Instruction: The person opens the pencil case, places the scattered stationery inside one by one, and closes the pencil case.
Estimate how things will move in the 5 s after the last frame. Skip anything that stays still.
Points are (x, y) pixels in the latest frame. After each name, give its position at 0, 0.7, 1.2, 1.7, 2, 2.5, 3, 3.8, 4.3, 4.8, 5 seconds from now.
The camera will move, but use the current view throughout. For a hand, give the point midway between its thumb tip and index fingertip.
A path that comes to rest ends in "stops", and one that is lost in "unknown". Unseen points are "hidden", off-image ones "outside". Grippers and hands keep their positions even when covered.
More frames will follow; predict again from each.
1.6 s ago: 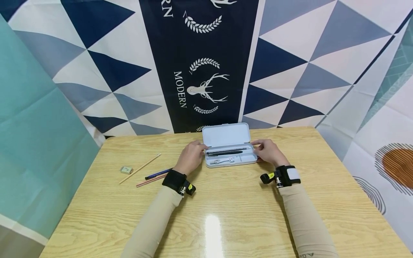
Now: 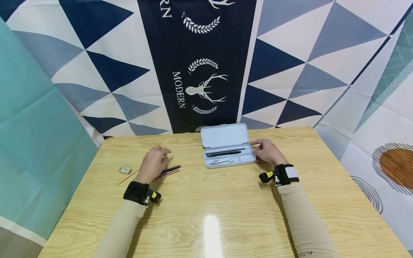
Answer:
light wooden pencil: (137, 170) (137, 170) (137, 170) (137, 170) (140, 168) (141, 168) (141, 168) (141, 163) (140, 158) (144, 157) (148, 156)
left hand: (175, 156) (155, 161) (148, 163) (148, 168) (148, 170) (147, 170) (148, 170) (147, 164) (145, 159) (149, 158) (153, 157)

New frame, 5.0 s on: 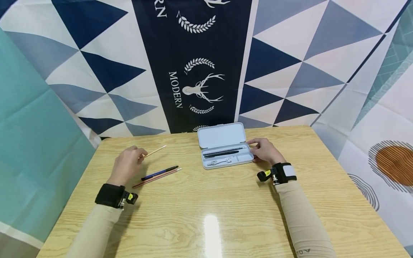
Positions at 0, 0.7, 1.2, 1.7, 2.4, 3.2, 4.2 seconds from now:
light wooden pencil: (145, 157) (162, 152) (177, 149) (190, 148) (208, 146) (222, 144) (226, 148)
left hand: (150, 157) (166, 153) (181, 149) (194, 148) (211, 146) (227, 146) (230, 147)

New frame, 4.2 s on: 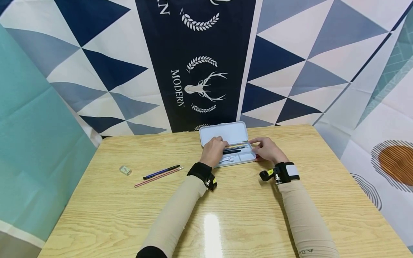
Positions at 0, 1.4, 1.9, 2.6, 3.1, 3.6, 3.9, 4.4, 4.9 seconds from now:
left hand: (232, 146) (233, 145) (228, 146) (217, 150) (206, 154) (199, 158) (192, 161) (181, 164) (173, 163)

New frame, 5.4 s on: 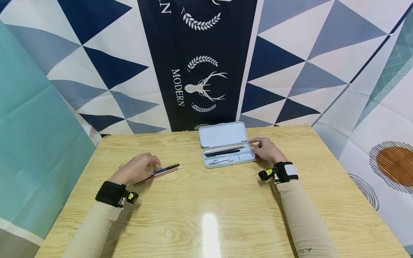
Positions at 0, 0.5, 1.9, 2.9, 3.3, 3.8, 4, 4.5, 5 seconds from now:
blue pen with black grip: (161, 171) (160, 169) (162, 169) (161, 160) (163, 158) (168, 156) (172, 155) (181, 155) (189, 152)
left hand: (164, 170) (163, 173) (164, 173) (161, 162) (163, 161) (168, 159) (171, 158) (181, 157) (188, 153)

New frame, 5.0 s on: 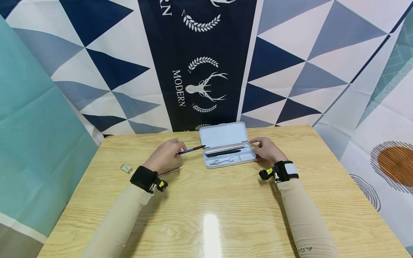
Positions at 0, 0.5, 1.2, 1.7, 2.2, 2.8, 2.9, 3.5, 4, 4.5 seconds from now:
blue pen with black grip: (187, 151) (197, 149) (211, 147) (219, 145) (226, 140) (230, 145) (230, 146) (230, 150) stops
left hand: (189, 153) (198, 151) (212, 149) (219, 146) (226, 143) (231, 148) stops

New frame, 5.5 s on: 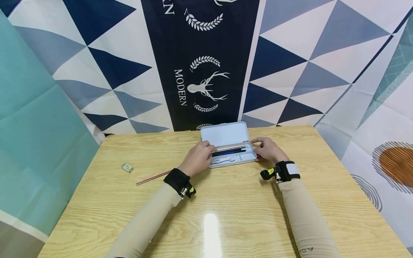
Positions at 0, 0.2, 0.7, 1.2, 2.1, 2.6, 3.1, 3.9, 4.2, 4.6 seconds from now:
left hand: (220, 152) (216, 154) (207, 158) (198, 163) (179, 173) (173, 175) (162, 174) (162, 179) stops

